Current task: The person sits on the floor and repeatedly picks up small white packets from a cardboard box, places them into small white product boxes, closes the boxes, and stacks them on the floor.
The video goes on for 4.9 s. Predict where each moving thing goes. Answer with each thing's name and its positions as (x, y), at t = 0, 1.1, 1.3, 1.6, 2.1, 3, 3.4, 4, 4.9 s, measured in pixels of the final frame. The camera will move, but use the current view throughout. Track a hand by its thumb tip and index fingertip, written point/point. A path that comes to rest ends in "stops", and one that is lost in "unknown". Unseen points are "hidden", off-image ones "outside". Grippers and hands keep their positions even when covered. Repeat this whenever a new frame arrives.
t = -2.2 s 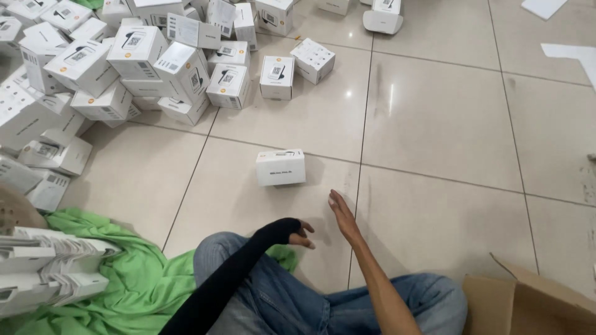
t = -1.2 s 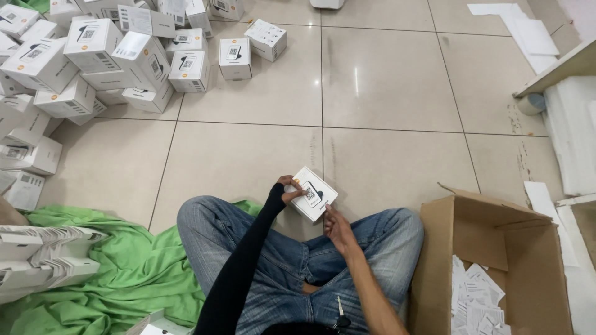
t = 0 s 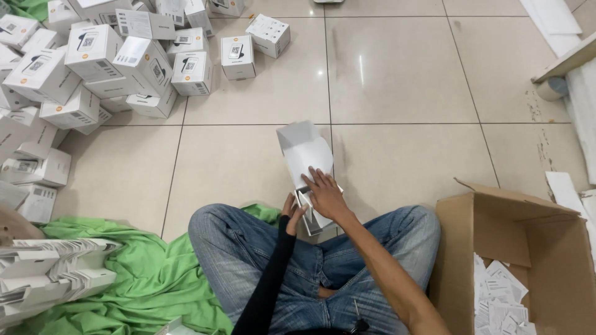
white product box: (317, 203) (348, 217) (338, 215) (335, 206) (334, 201) (325, 203) (327, 200) (326, 203) (328, 193)
white cardboard insert with hole: hidden (347, 222) (339, 215) (334, 197) (333, 191) (324, 195) (328, 187) (326, 199) (324, 200)
left hand: (297, 206)/(288, 194) (332, 236)/(329, 201) (323, 223)/(316, 192) (327, 209)/(317, 180) (327, 204)/(317, 176) (314, 211)/(301, 180) (313, 202)/(307, 173) (310, 214)/(304, 188) (308, 194)/(307, 164)
right hand: (307, 193)/(303, 174) (365, 244)/(369, 223) (355, 228)/(360, 203) (348, 209)/(351, 181) (344, 194)/(353, 172) (338, 204)/(342, 178) (344, 201)/(342, 170) (343, 211)/(339, 181) (341, 190)/(343, 166)

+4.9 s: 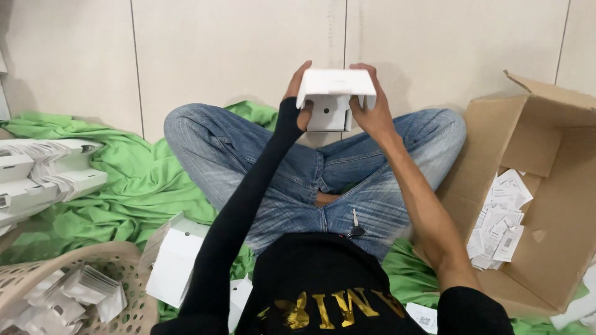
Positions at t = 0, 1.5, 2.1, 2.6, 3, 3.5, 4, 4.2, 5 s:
white product box: (333, 99) (341, 104) outside outside outside outside hidden hidden hidden
white product box: hidden hidden hidden outside outside (336, 88) (323, 101) (317, 110) (332, 110)
left hand: (307, 103)/(305, 61) (323, 142)/(316, 119) (314, 94)/(308, 42) outside outside (320, 74)/(319, 56) (289, 63)/(290, 56) (268, 73)/(273, 66) (389, 138)/(389, 104)
right hand: (349, 98)/(355, 65) (358, 139)/(367, 112) (313, 108)/(308, 67) (226, 42)/(216, 7) (209, 23)/outside (334, 108)/(337, 108) (328, 132)/(331, 130) (300, 131)/(315, 85) (499, 199)/(526, 187)

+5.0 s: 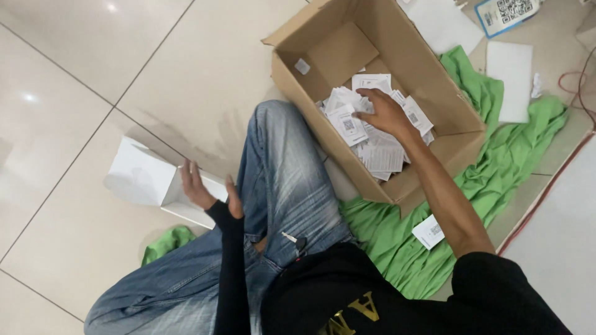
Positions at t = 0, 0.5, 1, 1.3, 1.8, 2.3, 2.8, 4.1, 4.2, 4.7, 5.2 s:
white QR code leaflets: (347, 125) (357, 96) (345, 80) (343, 78) (346, 80) (352, 84) (327, 59) (347, 85) (349, 85) (343, 97) (240, 189)
left hand: (226, 176)/(193, 163) (354, 102)/(337, 55) (342, 79)/(342, 74) (337, 79)/(337, 71) (340, 78)/(340, 69) (340, 88)/(338, 78) (321, 72)/(317, 61) (337, 72)/(337, 76) (340, 72)/(339, 76) (340, 96)/(322, 70) (232, 192)/(225, 185)
right hand: (355, 116)/(358, 91) (373, 90)/(367, 86) (390, 110)/(389, 102) (376, 143)/(365, 120) (411, 83)/(407, 77) (380, 110)/(373, 102) (376, 145)/(365, 127) (392, 150)/(390, 133) (394, 137)/(397, 132) (371, 78)/(368, 63) (300, 70)/(305, 63)

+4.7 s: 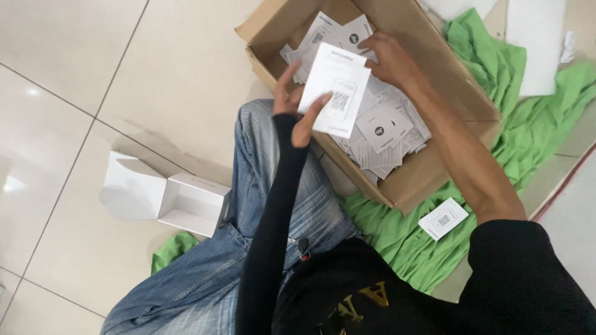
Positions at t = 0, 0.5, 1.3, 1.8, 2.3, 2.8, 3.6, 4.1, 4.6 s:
white QR code leaflets: (334, 90) (239, 194) (217, 193) (220, 192) stops
white folded cardboard tray: hidden hidden hidden hidden hidden hidden outside (211, 193) (200, 189)
left hand: (325, 99)/(303, 70) (228, 204)/(220, 196) (222, 197)/(211, 191) outside outside outside outside (175, 230)/(167, 219) (167, 221)/(154, 216)
right hand: (365, 62)/(361, 45) (287, 61)/(291, 52) (208, 224)/(189, 209) (113, 323)/(102, 288) outside outside outside (178, 212)/(156, 195) (171, 203)/(158, 199)

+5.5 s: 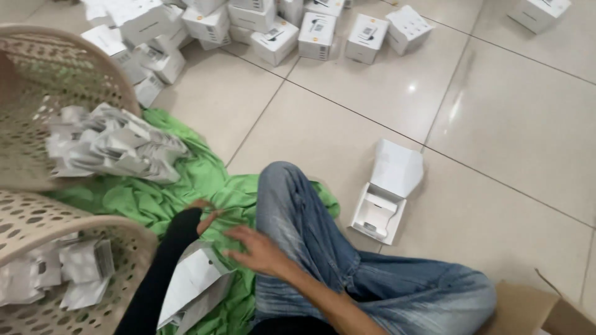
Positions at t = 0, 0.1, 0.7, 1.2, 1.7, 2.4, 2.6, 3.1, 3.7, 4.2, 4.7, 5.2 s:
white product box: (378, 214) (378, 214) (378, 214) (378, 214) (378, 214) (378, 214) (378, 214) (371, 206) (386, 190) (372, 207) (382, 206) (381, 207)
white cardboard insert with hole: hidden hidden hidden (176, 254) (191, 230) (379, 213) (375, 210) (373, 205) (381, 197) hidden hidden hidden
stack of flat white inserts: (194, 284) (176, 288) (161, 293) (171, 286) (171, 286) (171, 286) (171, 286) (171, 286) (171, 286) hidden hidden hidden
left hand: (215, 212)/(212, 205) (203, 239)/(198, 237) (184, 257)/(192, 245) (173, 267)/(185, 241) (156, 243)/(159, 205) (357, 211)/(367, 182) (357, 212)/(363, 182) (367, 193)/(357, 164) (371, 184)/(380, 159) (323, 204)/(366, 189) (366, 223)/(368, 204) (364, 215)/(357, 202)
right hand: (226, 253)/(227, 234) (203, 286)/(209, 259) (204, 297)/(201, 266) (220, 292)/(211, 253) (220, 240)/(218, 197) (391, 231)/(403, 200) (388, 229)/(399, 197) (384, 206)/(408, 185) (409, 189)/(410, 175) (400, 232)/(398, 197) (386, 232)/(402, 216) (385, 235)/(401, 218)

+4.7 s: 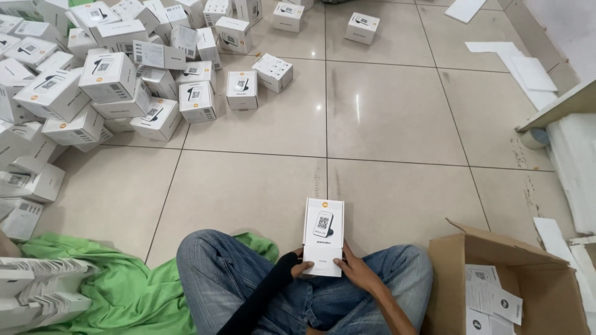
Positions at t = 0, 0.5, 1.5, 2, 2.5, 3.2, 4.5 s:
white product box: (323, 234) (323, 236) (380, 9) stops
white product box: (242, 89) (242, 89) (242, 89) (243, 94) (259, 112) (308, 222) (309, 238)
left hand: (314, 261)/(310, 240) (309, 253)/(299, 243) (278, 218)/(275, 197) (254, 104)/(239, 87) (265, 135)/(259, 110) (300, 231)/(286, 212) (304, 242)/(305, 209)
right hand: (335, 259)/(342, 235) (335, 262)/(342, 238) (288, 220)/(285, 198) (260, 177)/(259, 142) (272, 144)/(283, 136) (324, 227)/(326, 221) (326, 242)/(330, 228)

